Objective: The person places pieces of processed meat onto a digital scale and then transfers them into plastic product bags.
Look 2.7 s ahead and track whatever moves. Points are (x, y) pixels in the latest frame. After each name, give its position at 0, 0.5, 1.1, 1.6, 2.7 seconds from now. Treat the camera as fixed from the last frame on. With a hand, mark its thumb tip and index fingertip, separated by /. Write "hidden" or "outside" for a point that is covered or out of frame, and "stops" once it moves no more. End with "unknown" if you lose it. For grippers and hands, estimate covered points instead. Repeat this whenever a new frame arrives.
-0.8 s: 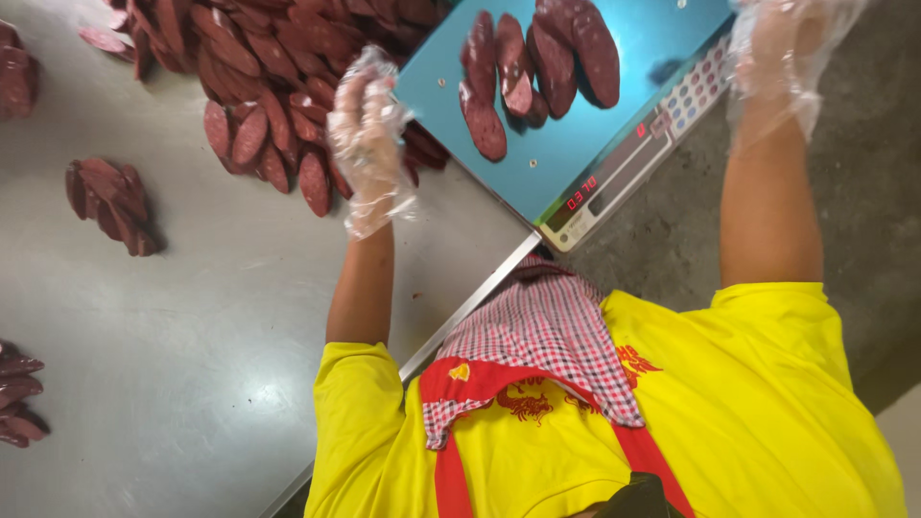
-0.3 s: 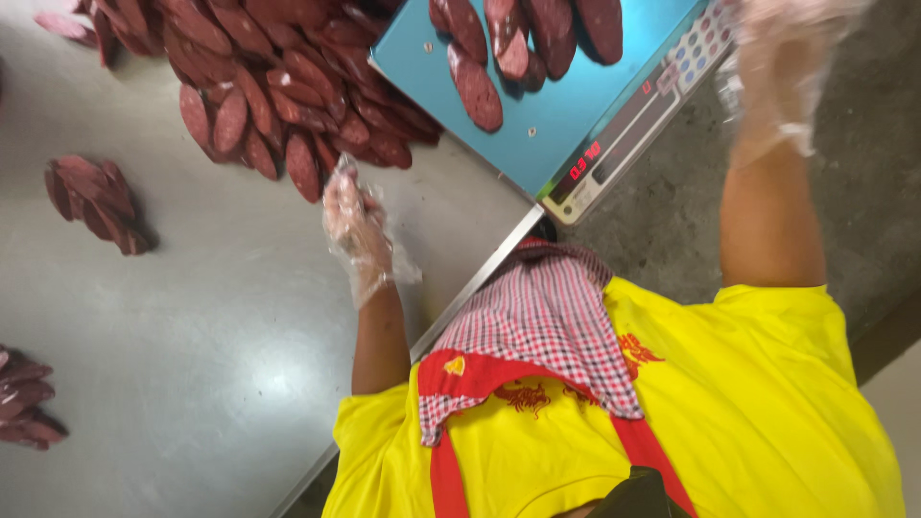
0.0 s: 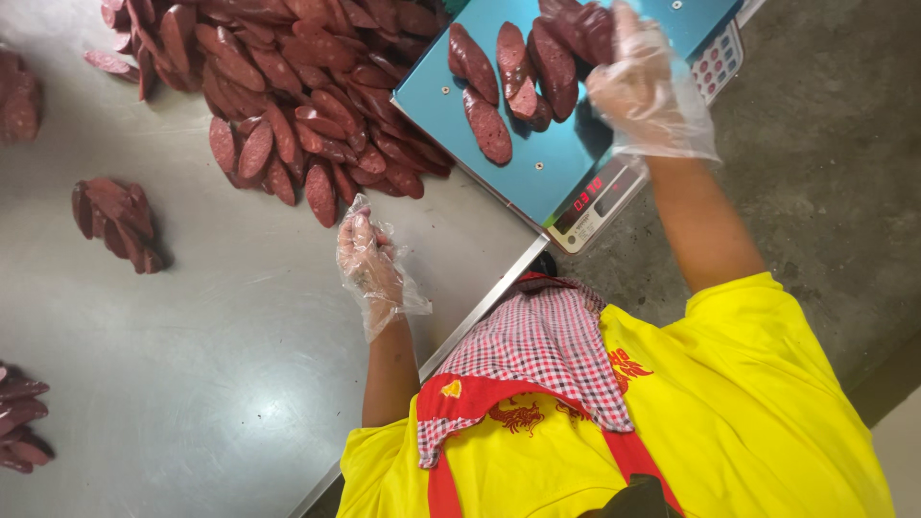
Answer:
bunch of sausage slices: (527, 75) (527, 75) (527, 75) (527, 75) (469, 121)
left hand: (360, 220)/(366, 213) (356, 224)/(363, 216) (364, 226)/(370, 219) (369, 215)/(372, 203) (486, 198)/(437, 79)
right hand: (586, 82)/(619, 18) (672, 97)/(704, 60) (661, 78)/(678, 34) (584, 67)/(581, 17) (483, 123)/(472, 43)

